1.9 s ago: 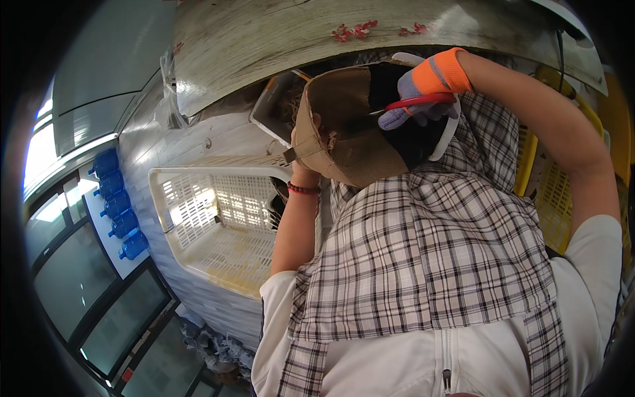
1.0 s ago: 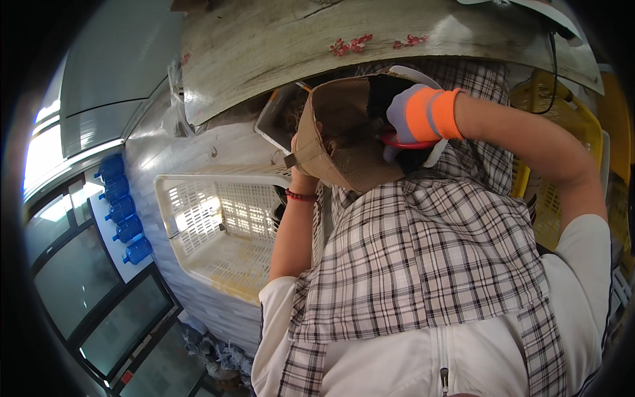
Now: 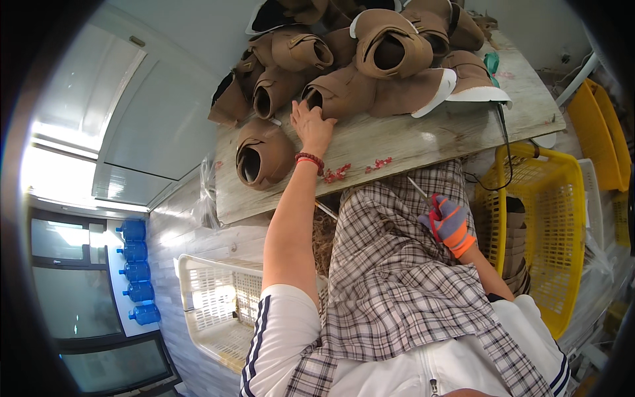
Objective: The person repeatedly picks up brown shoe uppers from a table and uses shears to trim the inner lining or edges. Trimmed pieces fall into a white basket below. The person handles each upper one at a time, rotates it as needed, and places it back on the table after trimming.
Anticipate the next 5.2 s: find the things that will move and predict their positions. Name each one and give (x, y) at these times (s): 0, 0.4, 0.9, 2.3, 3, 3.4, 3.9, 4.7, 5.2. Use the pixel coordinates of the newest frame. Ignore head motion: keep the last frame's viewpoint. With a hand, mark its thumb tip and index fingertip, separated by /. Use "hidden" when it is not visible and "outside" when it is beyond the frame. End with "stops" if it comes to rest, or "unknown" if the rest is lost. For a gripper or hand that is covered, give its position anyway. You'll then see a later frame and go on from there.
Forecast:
red-handled shears: (431, 203) (445, 201) (454, 96) (398, 216) (362, 217) (361, 219) (399, 216) (409, 210) (404, 210)
brown shoe upper: (339, 94) (318, 132) (307, 195) (358, 242) stops
brown shoe upper: (391, 45) (391, 45) (445, 64) (435, 119) stops
left hand: (335, 122)/(320, 116) (282, 117)/(284, 115) (237, 215)/(250, 206) (323, 242)/(325, 230) (317, 239)/(328, 229) (315, 238)/(328, 231) (314, 237)/(321, 221) (317, 231)/(320, 218) (318, 234)/(324, 223)
right hand: (421, 216)/(432, 207) (431, 207)/(435, 196) (450, 100)/(450, 92) (412, 220)/(409, 206) (374, 215)/(376, 202) (376, 216)/(374, 206) (412, 222)/(410, 205) (422, 213)/(419, 194) (420, 206)/(406, 188)

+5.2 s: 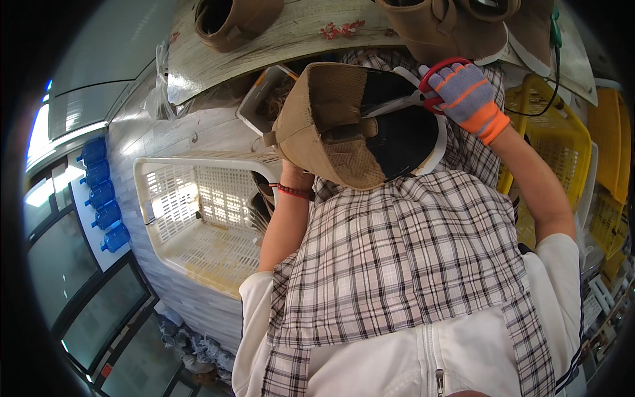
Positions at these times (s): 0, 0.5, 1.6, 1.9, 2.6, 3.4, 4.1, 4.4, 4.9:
red-handled shears: (417, 98) (414, 98) (383, 127) (368, 124) (371, 127) (393, 133) (393, 130) (384, 121) (372, 127)
brown shoe upper: (355, 126) (356, 125) (342, 116) (343, 117) (343, 117) (346, 120) stops
left hand: (294, 115)/(304, 100) (295, 116)/(306, 103) (311, 155)/(314, 141) stops
right hand: (437, 99)/(424, 72) (430, 98)/(416, 67) (411, 136)/(406, 111) (399, 128)/(391, 107) (403, 119)/(395, 104) (422, 134)/(416, 112) (413, 139)/(417, 115) (396, 146)/(405, 103) (387, 158)/(397, 113)

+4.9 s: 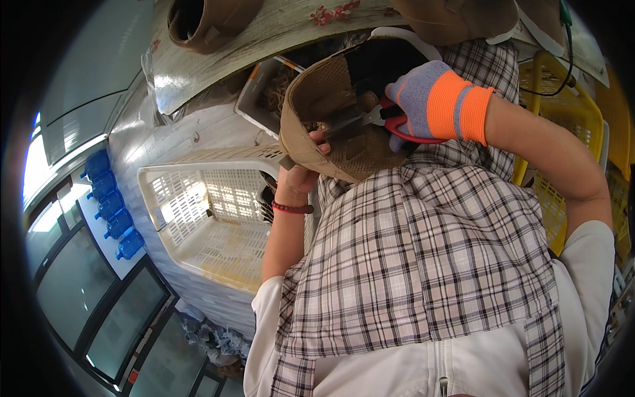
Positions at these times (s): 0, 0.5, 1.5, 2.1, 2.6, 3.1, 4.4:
red-handled shears: (379, 116) (402, 98) (388, 89) (385, 97) (427, 106) (428, 110) (421, 125)
brown shoe upper: (351, 109) (352, 107) (354, 109) (352, 111) (352, 110) (342, 138) (171, 20)
left hand: (320, 146)/(320, 133) (304, 129)/(304, 117) (308, 113)/(301, 92) (309, 112)/(299, 91) (316, 124)/(309, 111) (298, 168)/(302, 146) (143, 46)/(168, 2)
right hand: (398, 149)/(404, 98) (397, 116)/(432, 108) (390, 101)/(419, 101) (367, 121)/(404, 98) (423, 138)/(437, 111) (417, 129)/(417, 111) (403, 141)/(420, 117)

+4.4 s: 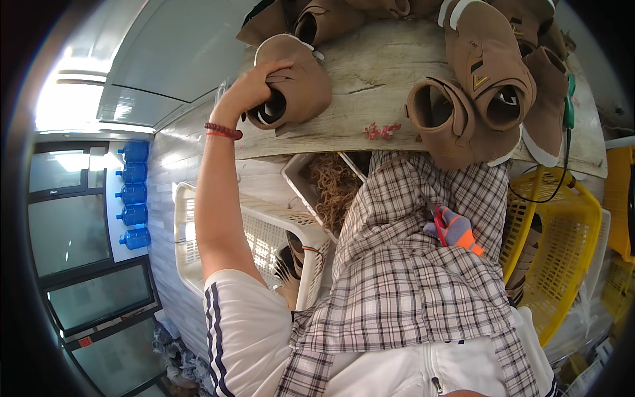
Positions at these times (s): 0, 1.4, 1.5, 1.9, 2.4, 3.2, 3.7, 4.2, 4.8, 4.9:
red-handled shears: (438, 218) (430, 210) (430, 212) (433, 210) (432, 208) (480, 193) (426, 179) (429, 181) (417, 176) (408, 175)
brown shoe upper: (291, 84) (297, 78) (297, 78) (301, 78) (307, 82) stops
brown shoe upper: (458, 127) (458, 127) (458, 127) (458, 127) (458, 127) (369, 150) (386, 190) stops
left hand: (261, 89)/(288, 63) (260, 105)/(247, 93) (250, 108)/(238, 100) (270, 99)/(262, 89) (418, 95)/(423, 69) (303, 137)/(310, 116) (344, 179)/(353, 166) (349, 181)/(359, 170) (349, 177)/(363, 169) (348, 174)/(364, 167)
right hand: (422, 229)/(438, 212) (414, 218)/(430, 205) (414, 219)/(430, 205) (419, 223)/(435, 205) (420, 223)/(436, 204) (466, 202)/(473, 188) (439, 187)/(441, 171) (442, 187)/(445, 172) (435, 185)/(435, 166) (426, 181)/(424, 164)

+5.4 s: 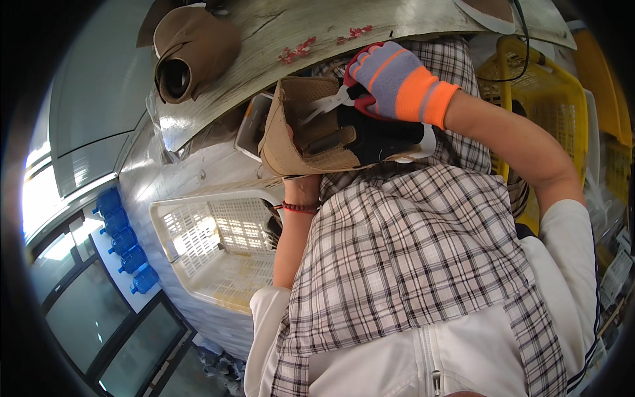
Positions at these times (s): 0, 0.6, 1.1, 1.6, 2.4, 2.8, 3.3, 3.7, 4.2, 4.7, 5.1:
red-handled shears: (343, 97) (344, 99) (347, 100) (348, 106) (339, 147) (337, 145) (352, 151) stops
brown shoe upper: (332, 129) (333, 130) (333, 131) (331, 130) (321, 147) (322, 148) (323, 145) (323, 143) (323, 148) stops
left hand: (281, 129)/(296, 118) (283, 125)/(295, 111) (283, 127)/(299, 112) (281, 131)/(290, 119) (289, 173)/(294, 170) (289, 174)/(295, 169) (291, 177)/(295, 169) (294, 179)/(295, 169) stops
right hand: (366, 96)/(361, 78) (375, 99)/(364, 77) (368, 96)/(368, 80) (373, 110)/(378, 97) (376, 148)/(357, 128) (365, 139)/(351, 127) (386, 148)/(376, 128) (387, 140)/(377, 125) (378, 152)/(376, 126) (372, 157)/(373, 136) (364, 162)/(381, 140)

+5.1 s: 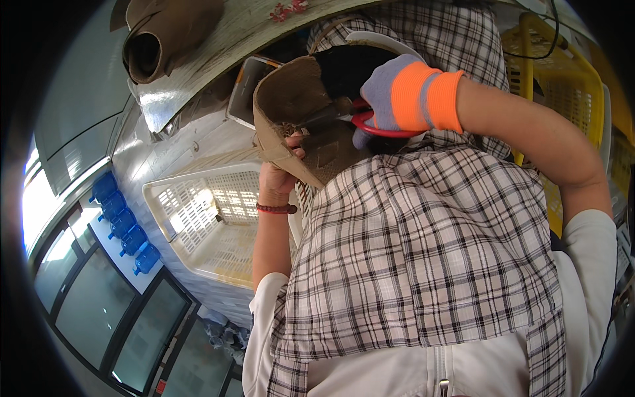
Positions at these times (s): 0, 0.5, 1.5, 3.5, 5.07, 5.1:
red-handled shears: (355, 118) (380, 79) (371, 114) (423, 87) (366, 61) (363, 64)
brown shoe upper: (322, 115) (334, 113) (329, 113) (164, 30) stops
left hand: (293, 148)/(292, 136) (292, 117)/(282, 99) (293, 116)/(284, 106) unknown
right hand: (369, 131)/(389, 105) (383, 96)/(420, 108) (367, 142)/(400, 109) (399, 91)/(406, 69) (392, 67)/(382, 39) (392, 70)/(379, 41)

